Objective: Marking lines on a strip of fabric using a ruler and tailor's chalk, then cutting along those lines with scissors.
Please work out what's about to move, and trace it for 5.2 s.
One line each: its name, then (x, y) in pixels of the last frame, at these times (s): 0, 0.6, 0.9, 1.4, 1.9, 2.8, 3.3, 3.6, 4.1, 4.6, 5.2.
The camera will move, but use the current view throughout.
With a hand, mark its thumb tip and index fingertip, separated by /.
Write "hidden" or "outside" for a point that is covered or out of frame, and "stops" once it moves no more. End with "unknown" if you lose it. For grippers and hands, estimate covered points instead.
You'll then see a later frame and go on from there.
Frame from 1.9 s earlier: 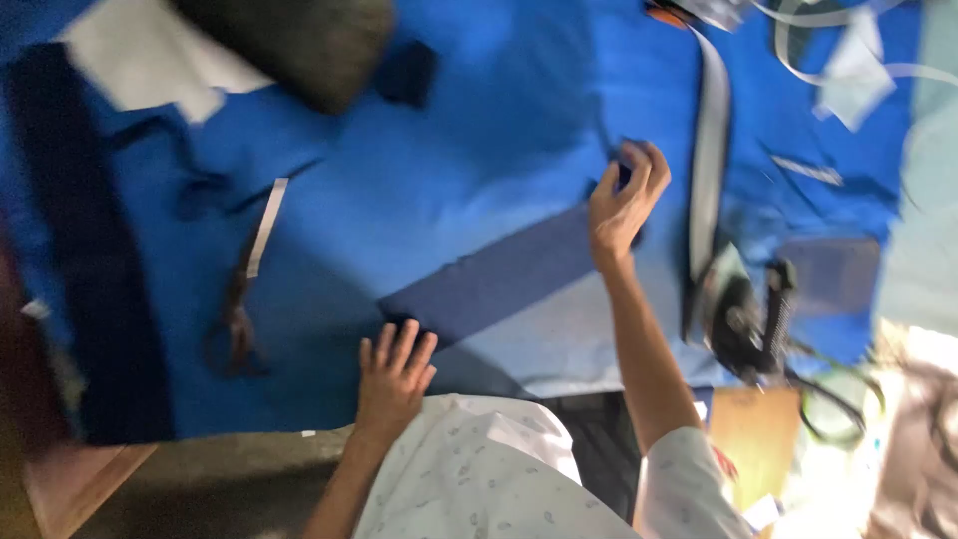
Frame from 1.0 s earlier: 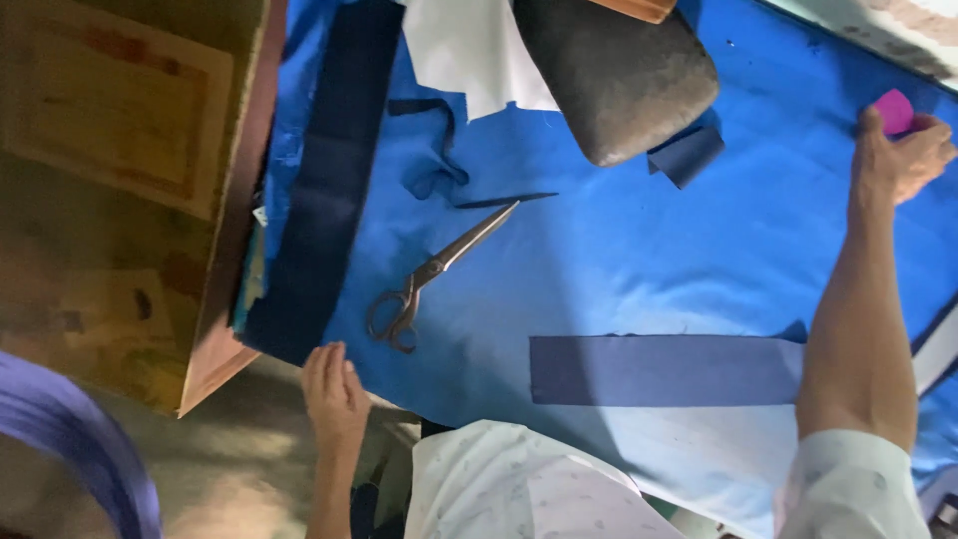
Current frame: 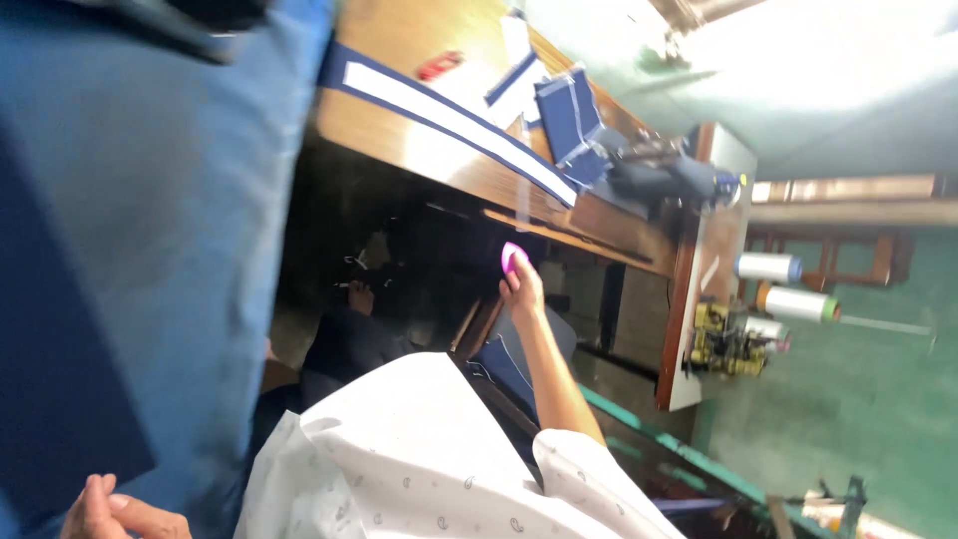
pink tailor's chalk: (513, 259) (485, 301) (429, 372) (417, 325) (292, 354) (248, 358) (225, 339) (159, 254) (100, 125) (87, 250) (4, 284)
clear plastic ruler: (522, 165) (522, 165) (505, 234) (189, 324) outside (22, 215) (36, 222) stops
left hand: (105, 492)/(92, 470) (404, 307)/(402, 291) (476, 283)/(455, 256) (209, 416)/(176, 401) outside (66, 294)/(61, 207) (63, 296)/(60, 210) (62, 297)/(57, 206) (62, 294)/(52, 205) (67, 295)/(59, 205) (7, 301)/(20, 244)
right hand: (516, 255)/(515, 253) (489, 291)/(483, 291) (429, 370)/(418, 373) (411, 320)/(404, 321) (287, 343)/(285, 357) (244, 355)/(248, 356) (218, 341)/(228, 336) (154, 262)/(175, 229) (94, 128)/(121, 107) (71, 263)/(80, 251) (13, 275)/(16, 251)

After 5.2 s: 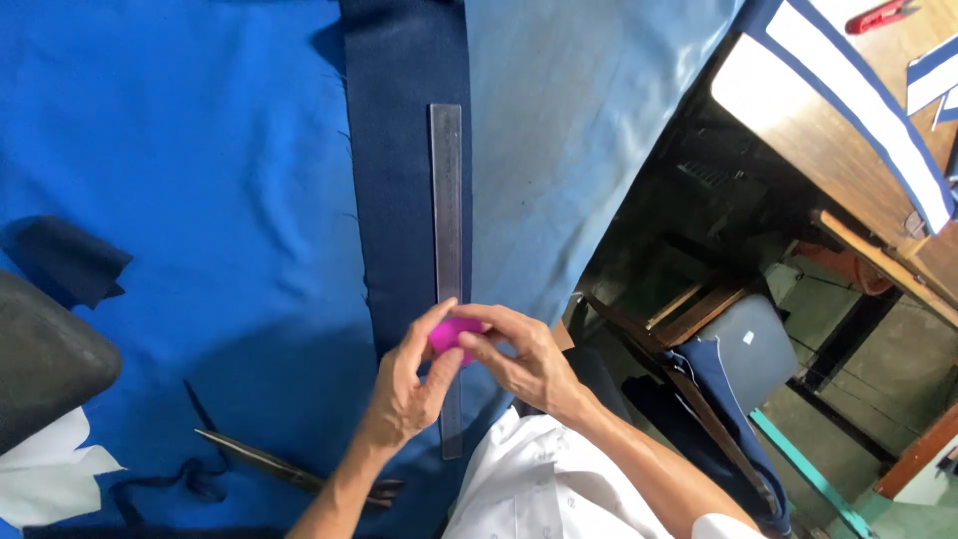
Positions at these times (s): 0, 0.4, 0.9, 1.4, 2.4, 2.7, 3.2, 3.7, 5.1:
pink tailor's chalk: (454, 338) (387, 273) (407, 238) (409, 194) (415, 175) (415, 176) (417, 177) (423, 249) (380, 217)
clear plastic ruler: (448, 277) (446, 281) (445, 279) (444, 279) (445, 277) (444, 276) (446, 264) (448, 266) (417, 282)
left hand: (458, 353)/(451, 299) (392, 290)/(372, 261) (414, 254)/(387, 220) (415, 209)/(393, 173) (422, 193)/(403, 157) (423, 193)/(406, 159) (423, 194)/(407, 158) (427, 270)/(420, 234) (382, 230)/(368, 197)
right hand: (463, 334)/(454, 308) (450, 334)/(445, 242) (449, 336)/(443, 240) (449, 335)/(443, 238) (449, 336)/(445, 238) (450, 336)/(445, 238) (453, 334)/(445, 239) (457, 332)/(448, 239) (420, 338)/(413, 238)

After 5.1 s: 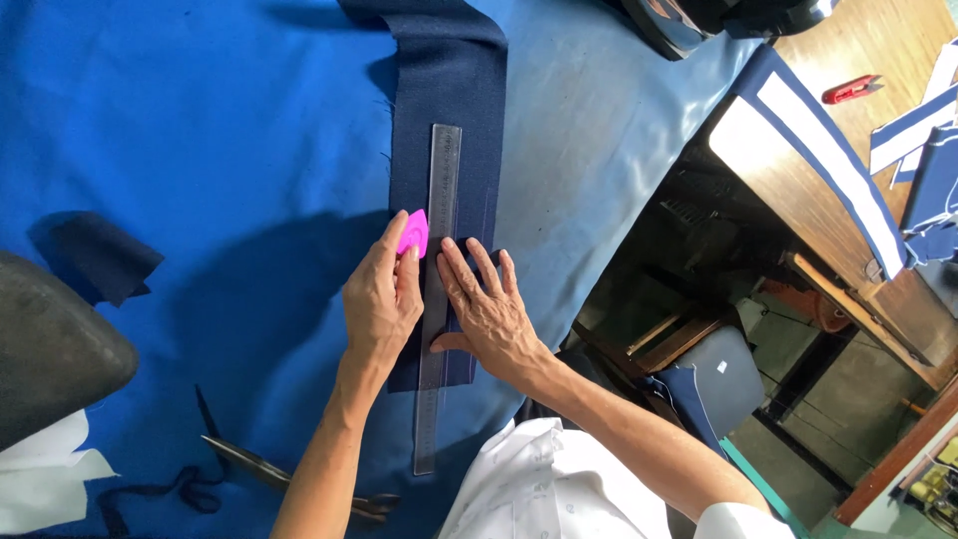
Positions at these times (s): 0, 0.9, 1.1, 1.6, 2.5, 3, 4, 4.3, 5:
pink tailor's chalk: (413, 235) (416, 201) (416, 203) (414, 202) (414, 183) (415, 180) (395, 439) (448, 433) (535, 400)
clear plastic ruler: (436, 298) (436, 280) (435, 276) (436, 277) (436, 290) (436, 282) (433, 298) (422, 305) (436, 322)
left hand: (414, 247)/(404, 215) (417, 217)/(411, 181) (412, 216)/(405, 182) (409, 214)/(400, 181) (416, 196)/(407, 159) (412, 193)/(403, 159) (395, 452)/(387, 426) (439, 444)/(432, 415) (452, 402)/(439, 422)
right hand: (433, 351)/(437, 256) (439, 352)/(437, 257) (437, 350)/(436, 257) (437, 350)/(436, 257) (437, 351)/(437, 256) (440, 349)/(437, 257) (438, 358)/(432, 276) (443, 430)/(442, 437) (517, 389)/(530, 399)

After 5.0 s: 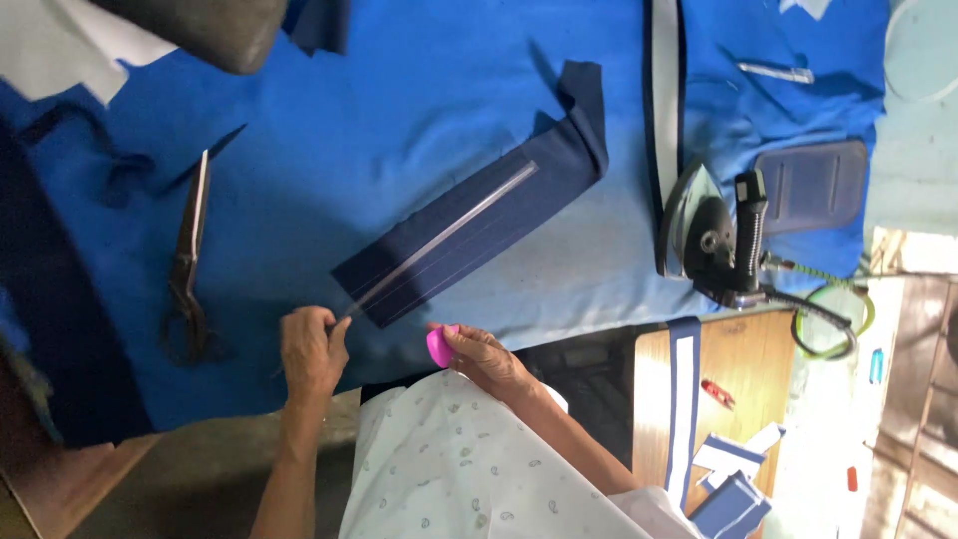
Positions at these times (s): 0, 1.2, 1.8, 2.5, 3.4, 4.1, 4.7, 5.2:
pink tailor's chalk: (440, 346) (486, 335) (548, 340) (549, 310) (528, 204) (466, 112) (440, 107) hidden
clear plastic ruler: (412, 262) (377, 299) (376, 294) (375, 293) (383, 291) (93, 214) (197, 257) (197, 257)
large metal tailor's scissors: (186, 266) (186, 266) (186, 266) (186, 266) (186, 266) (186, 266) (183, 274) (250, 381)
left hand: (358, 322)/(333, 325) (338, 337)/(340, 313) (341, 326)/(345, 304) (341, 326)/(343, 304) (345, 329)/(340, 301) (143, 321)/(113, 307) (183, 346)/(164, 322) (213, 415)/(193, 428)
right hand: (439, 327)/(436, 344) (488, 341)/(475, 325) (548, 339)/(550, 337) (545, 308)/(552, 302) (521, 209)/(524, 201) (472, 112)/(475, 121) (422, 325)/(418, 335) (383, 368)/(374, 365)

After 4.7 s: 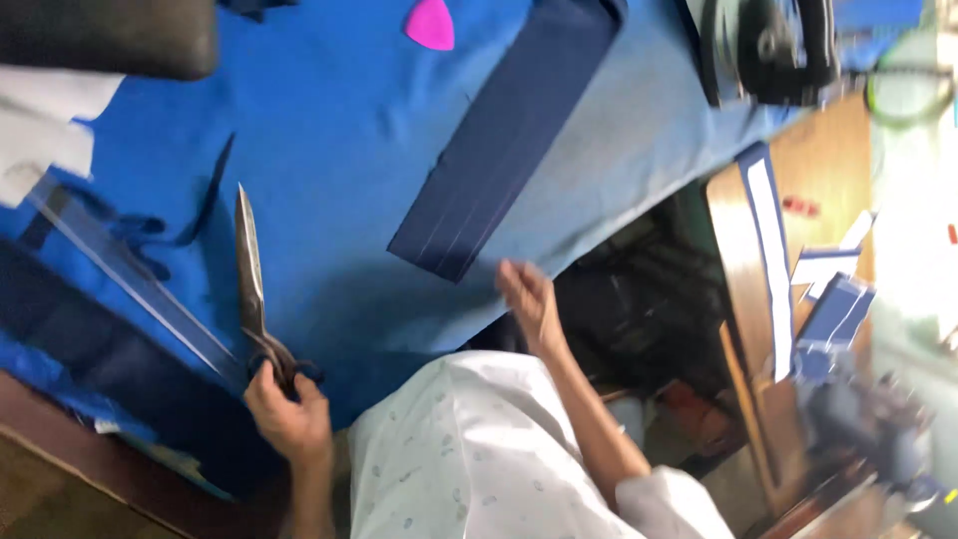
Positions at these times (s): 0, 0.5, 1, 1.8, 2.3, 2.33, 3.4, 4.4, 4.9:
large metal tailor's scissors: (254, 314) (363, 383) (396, 381) (398, 384) (399, 382) (400, 382) (407, 376) (415, 364) (421, 350)
left hand: (293, 377)/(266, 364) (351, 425)/(339, 442) (388, 421)/(378, 435) (392, 419)/(383, 433) (393, 418)/(385, 432) (394, 417)/(385, 433) (399, 411)/(390, 427) (404, 403)/(396, 418) (408, 386)/(402, 405)
right hand: (504, 266)/(502, 277) (481, 322)/(469, 323) (477, 297)/(464, 294) (476, 298)/(464, 295) (476, 297)/(463, 294) (476, 296)/(463, 294) (467, 285)/(460, 287) stops

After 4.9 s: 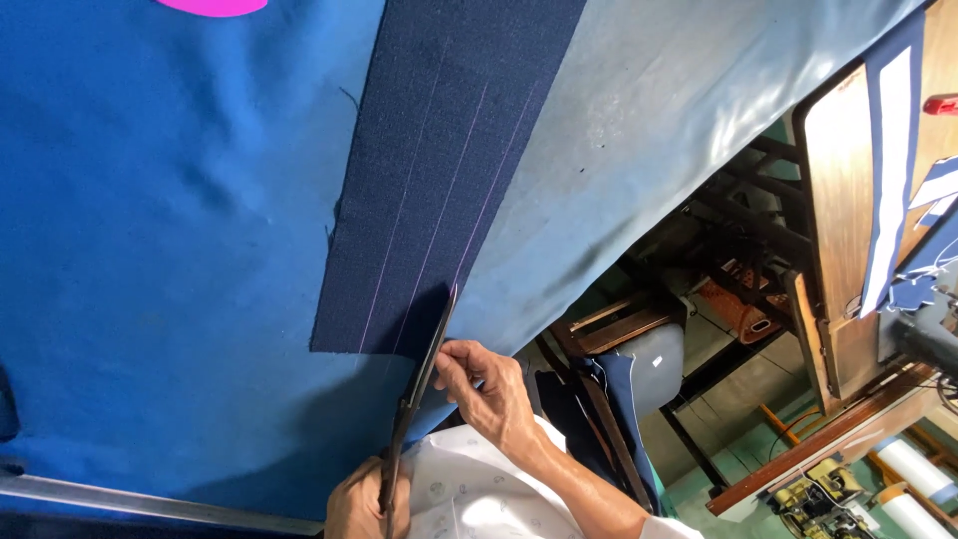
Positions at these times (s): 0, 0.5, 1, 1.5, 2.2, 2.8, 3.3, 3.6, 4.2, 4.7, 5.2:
large metal tailor's scissors: (409, 404) (412, 392) (422, 371) (424, 359) (433, 338) (443, 321) (448, 312) (452, 305) (365, 463) (358, 466) (370, 431)
left hand: (400, 465)/(398, 487) (405, 450)/(403, 471) (412, 429)/(411, 454) (421, 416)/(416, 437) (430, 394)/(421, 422) (442, 375)/(432, 402) (447, 366)/(445, 384) (446, 361)/(441, 396) (391, 480)/(371, 462) (364, 529)/(347, 499) (373, 489)/(365, 490)
right hand: (441, 362)/(434, 362) (443, 362)/(439, 363) (446, 362)/(444, 361) (447, 361)/(445, 359) (446, 358)/(443, 360) (449, 359)/(445, 359) (451, 356)/(447, 358) (449, 357)/(448, 358) (429, 387)/(433, 414) (461, 366)/(426, 365) (440, 362)/(426, 346)

